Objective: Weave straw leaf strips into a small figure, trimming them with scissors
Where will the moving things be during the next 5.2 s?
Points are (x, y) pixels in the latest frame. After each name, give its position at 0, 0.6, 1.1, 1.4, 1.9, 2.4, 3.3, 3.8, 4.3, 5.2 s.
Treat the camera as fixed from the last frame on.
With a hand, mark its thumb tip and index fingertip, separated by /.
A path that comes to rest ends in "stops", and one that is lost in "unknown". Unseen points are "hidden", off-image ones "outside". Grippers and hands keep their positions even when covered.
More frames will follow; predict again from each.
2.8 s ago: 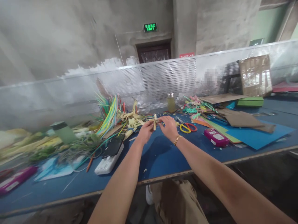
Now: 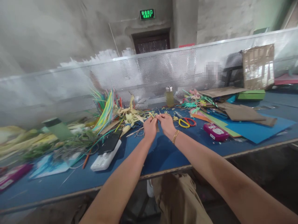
left hand: (156, 119)/(154, 125) (151, 115)/(158, 121) (161, 122)/(158, 125) (158, 120)/(157, 123) (155, 117)/(154, 120) (151, 117)/(149, 124) (158, 122)/(158, 122) (153, 124)/(157, 124) (151, 118)/(150, 114) (155, 120)/(150, 113)
right hand: (155, 115)/(156, 120) (156, 114)/(157, 119) (157, 114)/(158, 117) (156, 115)/(156, 117) (155, 119)/(154, 119) (156, 121)/(155, 124) (155, 118)/(156, 120) (154, 120)/(155, 125) (160, 112)/(157, 109) (156, 118)/(157, 116)

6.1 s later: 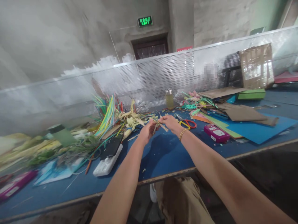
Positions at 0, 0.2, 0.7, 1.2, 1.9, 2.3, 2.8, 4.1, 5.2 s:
small woven straw leaf figure: (157, 123) (157, 127) (157, 127) (157, 127) (152, 126) stops
left hand: (152, 118)/(158, 124) (150, 118)/(157, 127) (158, 125)/(157, 126) (157, 125)/(157, 126) (153, 123)/(151, 127) (154, 125)/(150, 128) stops
right hand: (158, 120)/(159, 123) (157, 123)/(157, 124) (156, 122)/(156, 122) (155, 123)/(159, 120) (152, 129)/(156, 133) (153, 131)/(155, 134) (152, 127)/(152, 131) (153, 130)/(154, 130) (152, 128)/(152, 130)

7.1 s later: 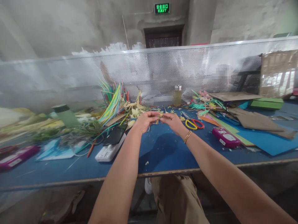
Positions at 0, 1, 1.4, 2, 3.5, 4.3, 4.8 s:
small woven straw leaf figure: (160, 116) (161, 116) (161, 115) (163, 113) (163, 115) (163, 117) (164, 124)
left hand: (159, 119)/(159, 115) (161, 119)/(160, 115) (162, 120)/(161, 116) (163, 117)/(162, 112) (164, 118)/(163, 113) (166, 121)/(165, 120) (168, 123)/(167, 125)
right hand: (160, 120)/(159, 117) (161, 119)/(161, 117) (161, 119)/(161, 118) (162, 117)/(162, 115) (164, 113)/(165, 116) (163, 117)/(162, 113) (164, 116)/(164, 120)

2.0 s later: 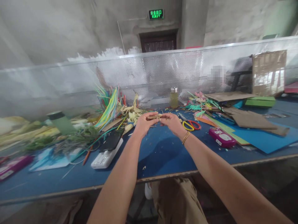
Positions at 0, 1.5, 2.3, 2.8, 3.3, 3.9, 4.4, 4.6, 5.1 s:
small woven straw leaf figure: (159, 116) (159, 118) (159, 120) (161, 126) (162, 128) (161, 126) (163, 121) (160, 121) (156, 118)
left hand: (159, 120)/(158, 115) (160, 121)/(159, 116) (162, 124)/(161, 123) (164, 126)/(164, 128) (164, 127)/(164, 130) (163, 123)/(162, 128) (158, 122)/(166, 120) (164, 123)/(165, 119) (163, 121)/(161, 119)
right hand: (159, 120)/(158, 118) (159, 116)/(162, 118) (159, 120)/(158, 116) (161, 119)/(161, 123) (161, 119)/(161, 122) (161, 118)/(161, 121) (163, 114)/(164, 118) (163, 114)/(162, 117) (159, 120)/(158, 117)

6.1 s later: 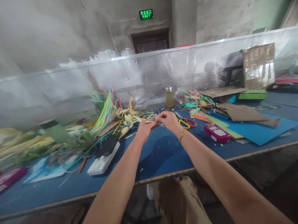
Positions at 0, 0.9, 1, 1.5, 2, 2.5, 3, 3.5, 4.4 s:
small woven straw leaf figure: (154, 122) (157, 123) (156, 123) (158, 124) (157, 124) (159, 125) (156, 124) (152, 121) (154, 126)

